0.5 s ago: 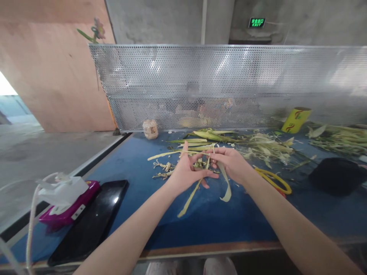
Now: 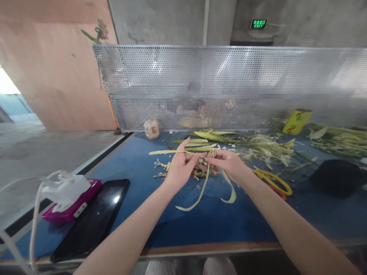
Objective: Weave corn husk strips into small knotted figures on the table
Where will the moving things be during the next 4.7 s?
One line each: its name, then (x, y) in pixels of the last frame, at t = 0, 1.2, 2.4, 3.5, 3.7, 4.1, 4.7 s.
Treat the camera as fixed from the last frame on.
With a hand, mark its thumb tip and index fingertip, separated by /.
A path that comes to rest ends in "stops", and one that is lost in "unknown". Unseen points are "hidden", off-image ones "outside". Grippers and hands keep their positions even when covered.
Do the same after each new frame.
knotted pale green corn husk strips: (209, 157) (206, 157) (203, 156) (202, 156) (200, 155) (198, 152) (204, 153)
left hand: (201, 154)/(190, 138) (206, 160)/(194, 144) (201, 156)/(190, 140) (203, 156)/(190, 140) (200, 153)/(183, 137) (196, 149)/(185, 139) (203, 155)/(197, 138)

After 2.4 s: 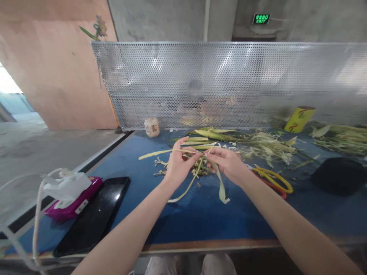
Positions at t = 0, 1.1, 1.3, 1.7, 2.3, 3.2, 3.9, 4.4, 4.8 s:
left hand: (201, 154)/(190, 138) (203, 154)/(189, 138) (199, 150)/(182, 134) (195, 147)/(185, 137) (203, 153)/(196, 136) (202, 151)/(182, 133) (209, 166)/(190, 141) (209, 169)/(196, 149) (207, 160)/(188, 137)

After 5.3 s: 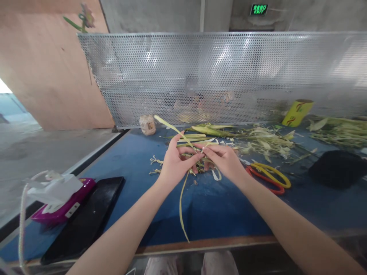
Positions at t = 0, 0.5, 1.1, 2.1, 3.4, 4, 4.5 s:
left hand: (204, 154)/(185, 133) (205, 156)/(191, 140) (203, 155)/(195, 143) (193, 151)/(177, 140) (198, 160)/(181, 139) (194, 160)/(182, 142) (193, 156)/(180, 142)
right hand: (202, 150)/(196, 156) (204, 148)/(197, 151) (204, 147)/(195, 149) (199, 157)/(195, 156) (206, 156)/(204, 157) (202, 161)/(198, 162) (203, 159)/(197, 160)

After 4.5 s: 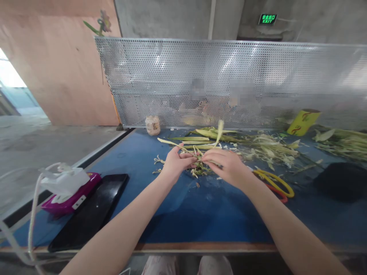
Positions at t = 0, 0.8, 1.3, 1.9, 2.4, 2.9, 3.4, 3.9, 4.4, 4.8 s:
knotted pale green corn husk strips: (199, 156) (200, 156) (204, 157) (203, 157) (194, 149) (193, 153) (201, 156) (203, 158) (205, 164) (206, 163)
left hand: (197, 158)/(184, 144) (201, 157)/(180, 144) (207, 167)/(193, 145) (209, 164)/(194, 144) (194, 148)/(180, 135) (192, 152)/(176, 140) (207, 164)/(193, 144) (209, 165)/(191, 144) (211, 168)/(204, 151) (211, 168)/(199, 149)
right hand: (207, 162)/(201, 162) (207, 160)/(205, 159) (208, 157)/(205, 154) (208, 158)/(203, 151) (208, 156)/(206, 145) (216, 164)/(214, 174) (212, 159)/(202, 158) (207, 160)/(207, 155) (204, 163)/(212, 159) (217, 144)/(214, 138)

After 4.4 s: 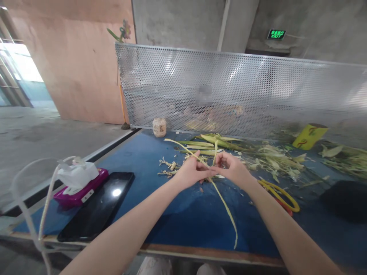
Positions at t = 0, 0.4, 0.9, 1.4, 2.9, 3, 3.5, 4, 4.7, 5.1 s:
knotted pale green corn husk strips: (211, 169) (212, 168) (210, 169) (209, 169) (202, 160) (202, 158) (204, 158) (198, 159) (200, 159) (204, 156)
left hand: (217, 173)/(210, 157) (217, 173)/(206, 153) (217, 172)/(205, 156) (211, 171)/(201, 155) (204, 158)/(201, 155) (202, 156)/(202, 156) (206, 157)/(206, 157) (198, 152)/(199, 151) (199, 152)/(202, 152) (208, 158)/(201, 152)
right hand: (210, 168)/(218, 164) (225, 151)/(222, 145) (220, 165)/(207, 161) (217, 170)/(221, 173) (205, 180)/(207, 178) (201, 181)/(204, 183) (201, 167)/(200, 173) (200, 176)/(203, 184) (200, 170)/(202, 176) (203, 169)/(209, 177)

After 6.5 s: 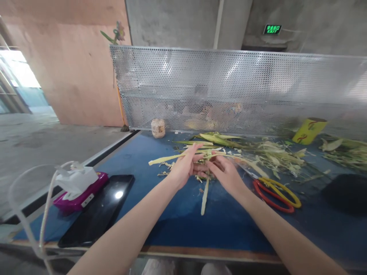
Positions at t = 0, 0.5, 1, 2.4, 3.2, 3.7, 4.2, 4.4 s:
left hand: (198, 146)/(204, 144) (205, 154)/(199, 136) (208, 157)/(207, 146) (213, 160)/(202, 141) (217, 162)/(209, 148) (209, 155)/(204, 147) (210, 156)/(201, 142) (210, 156)/(201, 143)
right hand: (206, 162)/(206, 163) (208, 160)/(209, 166) (211, 156)/(219, 171) (215, 154)/(216, 153) (219, 154)/(223, 157) (218, 153)/(220, 156) (220, 151)/(221, 153) (215, 154)/(217, 156)

